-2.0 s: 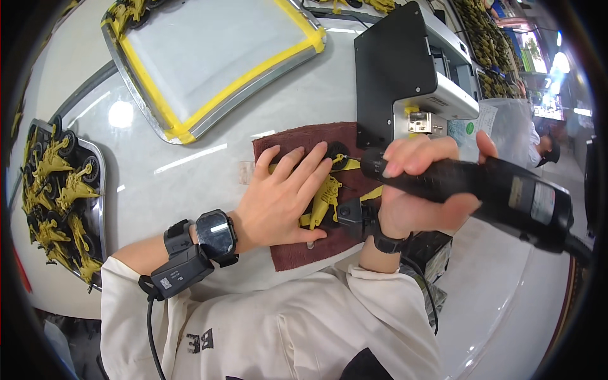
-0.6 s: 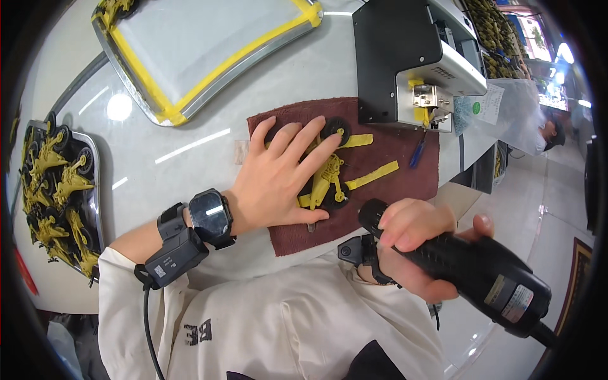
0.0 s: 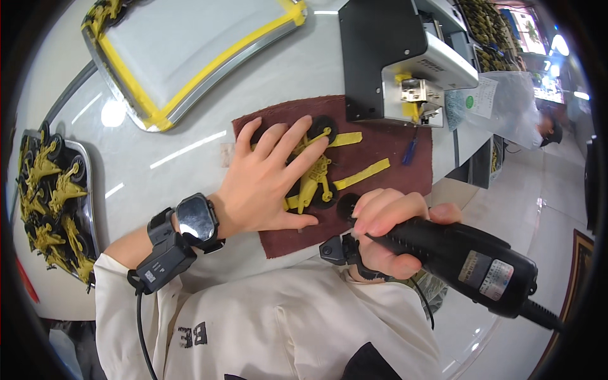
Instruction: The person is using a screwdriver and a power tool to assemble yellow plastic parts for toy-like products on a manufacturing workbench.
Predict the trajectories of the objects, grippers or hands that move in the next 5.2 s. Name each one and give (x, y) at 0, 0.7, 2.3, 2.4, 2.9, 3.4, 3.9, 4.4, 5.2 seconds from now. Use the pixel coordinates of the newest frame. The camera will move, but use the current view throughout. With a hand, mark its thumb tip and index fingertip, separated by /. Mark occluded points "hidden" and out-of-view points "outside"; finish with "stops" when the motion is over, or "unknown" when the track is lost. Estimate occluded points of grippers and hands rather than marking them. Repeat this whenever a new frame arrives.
black electric screwdriver: (447, 252) (482, 243) (457, 159) (457, 159) (447, 156) (453, 148) (533, 147) (476, 229) (472, 206)
yellow toy motorcycle: (310, 169) (312, 171) (48, 236) (46, 232) (46, 232) hidden hidden hidden hidden
yellow toy motorcycle: hidden hidden outside outside outside (302, 177) (317, 168) (313, 166) (311, 165)
left hand: (311, 218)/(328, 142) (309, 217)/(327, 141) (65, 215)/(28, 217) (63, 216)/(25, 222) outside (317, 217)/(331, 151) (318, 211)/(327, 144) (314, 210)/(320, 133) (312, 211)/(325, 137)
right hand: (420, 288)/(459, 199) (488, 279)/(515, 185) (475, 159)/(461, 121) (473, 157)/(459, 120) (465, 156)/(450, 121) (472, 166)/(453, 115) (548, 168)/(535, 106) (469, 268)/(500, 160) (458, 237)/(473, 134)

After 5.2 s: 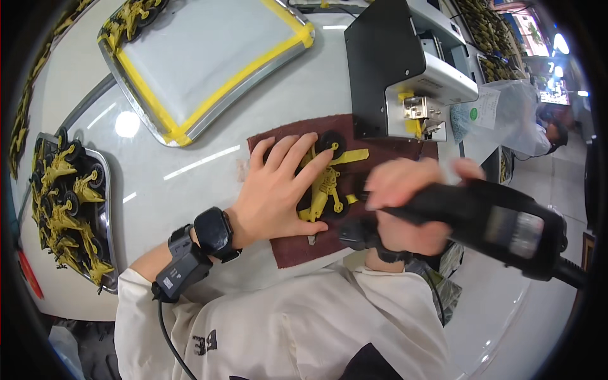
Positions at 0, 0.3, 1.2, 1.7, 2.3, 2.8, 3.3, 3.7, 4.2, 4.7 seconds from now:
black electric screwdriver: (465, 217) (519, 147) (440, 183) (522, 206) (518, 168) (486, 200) (459, 133) (503, 196) (505, 194) (449, 272)
left hand: (322, 223)/(334, 154) (323, 228)/(330, 156) (318, 219)/(326, 142) (324, 228)/(331, 156) (325, 229)/(333, 153) (325, 229)/(334, 154) (326, 229)/(334, 153) (326, 235)/(332, 158) (324, 228)/(326, 151) (324, 222)/(329, 147)
right hand: (452, 245)/(467, 150) (537, 144)/(539, 115) (406, 232)/(430, 117) (552, 253)/(566, 186) (552, 186)/(549, 136) (503, 255)/(514, 135) (426, 136)/(433, 77) (532, 226)/(530, 142) (515, 203)/(515, 144) (422, 299)/(477, 221)

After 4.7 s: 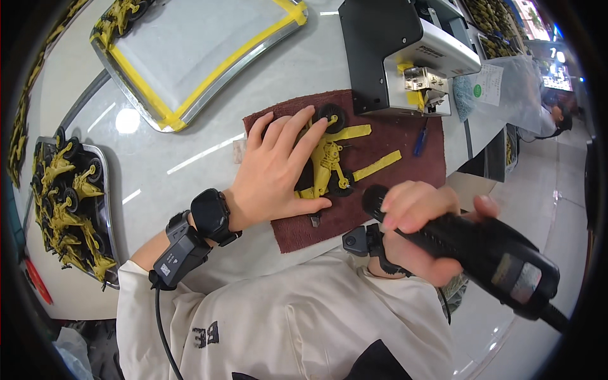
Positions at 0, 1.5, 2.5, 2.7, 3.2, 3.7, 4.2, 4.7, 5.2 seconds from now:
black electric screwdriver: (461, 247) (443, 278) (468, 147) (466, 141) (462, 140) (456, 137) (465, 149) (541, 169) (493, 213)
yellow toy motorcycle: (325, 157) (321, 161) (316, 150) (132, 138) (42, 199) hidden hidden hidden hidden
yellow toy motorcycle: hidden hidden outside outside outside outside (303, 14) (323, 159) (325, 160)
left hand: (326, 202)/(325, 122) (321, 202)/(323, 126) (315, 193)/(318, 120) (162, 178)/(103, 141) (47, 202)/(26, 196) outside (288, 61)/outside (319, 198)/(324, 134) (323, 208)/(325, 127)
right hand: (432, 278)/(487, 189) (397, 314)/(482, 220) (469, 134)/(461, 112) (470, 133)/(464, 111) (469, 132)/(461, 107) (464, 129)/(456, 108) (467, 141)/(461, 118) (557, 225)/(561, 128) (511, 268)/(524, 144)

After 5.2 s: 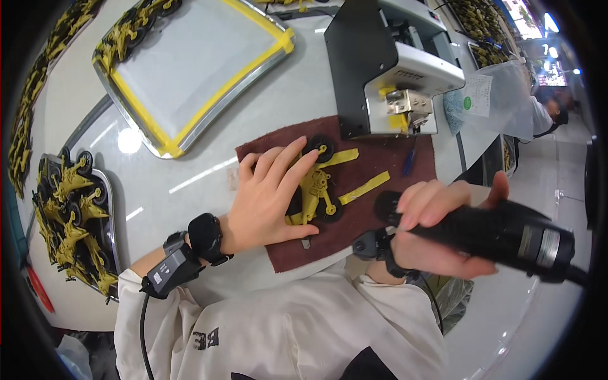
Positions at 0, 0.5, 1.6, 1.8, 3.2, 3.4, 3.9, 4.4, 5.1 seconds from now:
black electric screwdriver: (475, 230) (439, 203) (505, 132) (492, 202) (502, 165) (471, 201) (444, 165) stops
right hand: (496, 283)/(507, 157) (451, 280)/(459, 135) (549, 166)/(525, 91) (526, 262)/(530, 144) (538, 213)/(524, 111) (490, 276)/(507, 126) (484, 225)/(472, 94) (478, 237)/(471, 99) (467, 236)/(465, 93)

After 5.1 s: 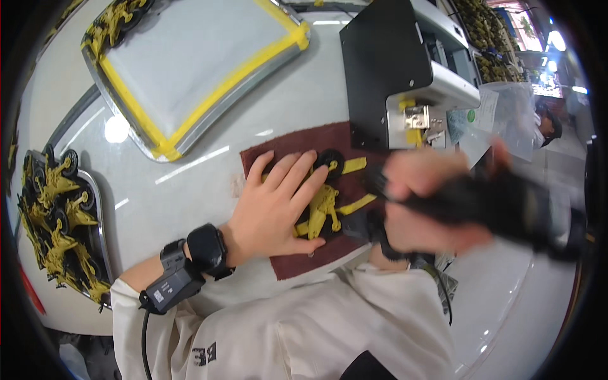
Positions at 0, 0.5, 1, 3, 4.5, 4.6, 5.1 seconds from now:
black electric screwdriver: (475, 204) (525, 163) (445, 298) (417, 297) (468, 192) (470, 194) (463, 193)
yellow toy motorcycle: (320, 199) (321, 201) (322, 201) (315, 182) (38, 239) (35, 248) hidden
left hand: (320, 240)/(324, 169) (318, 241)/(323, 170) (322, 241)/(326, 169) (311, 219)/(320, 152) (41, 241)/(30, 233) unknown
right hand: (481, 270)/(499, 137) (551, 189)/(535, 122) (441, 348)/(497, 253) (419, 352)/(473, 253) (441, 192)/(462, 148) (444, 195)/(465, 150) (449, 192)/(463, 149)

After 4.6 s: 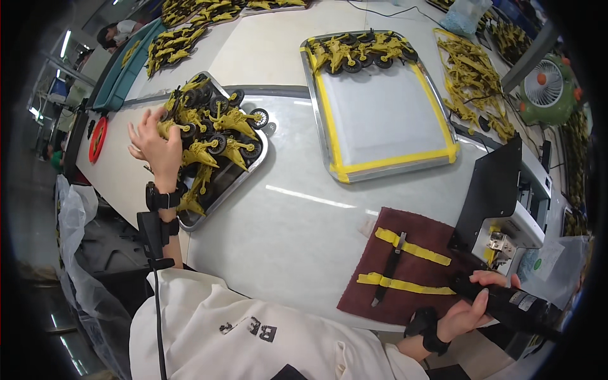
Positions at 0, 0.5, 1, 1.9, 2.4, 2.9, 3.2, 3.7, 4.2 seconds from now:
black electric screwdriver: (503, 302) (499, 303) (504, 305) (527, 319) (501, 337) (500, 328) (499, 322) (496, 332) (483, 330)
yellow toy motorcycle: (322, 56) (322, 58) (415, 262) (416, 261) (407, 265) (410, 268) stops
left hand: (172, 127)/(164, 109) (339, 76)/(340, 33) (397, 276)/(441, 234) (395, 288)/(435, 237) (387, 276)/(435, 242) (396, 293)/(429, 251) (399, 296)/(427, 248) (404, 293)/(428, 247) (404, 292)/(427, 245)
right hand: (487, 291)/(514, 272) (491, 292)/(514, 274) (503, 332)/(519, 281) unknown

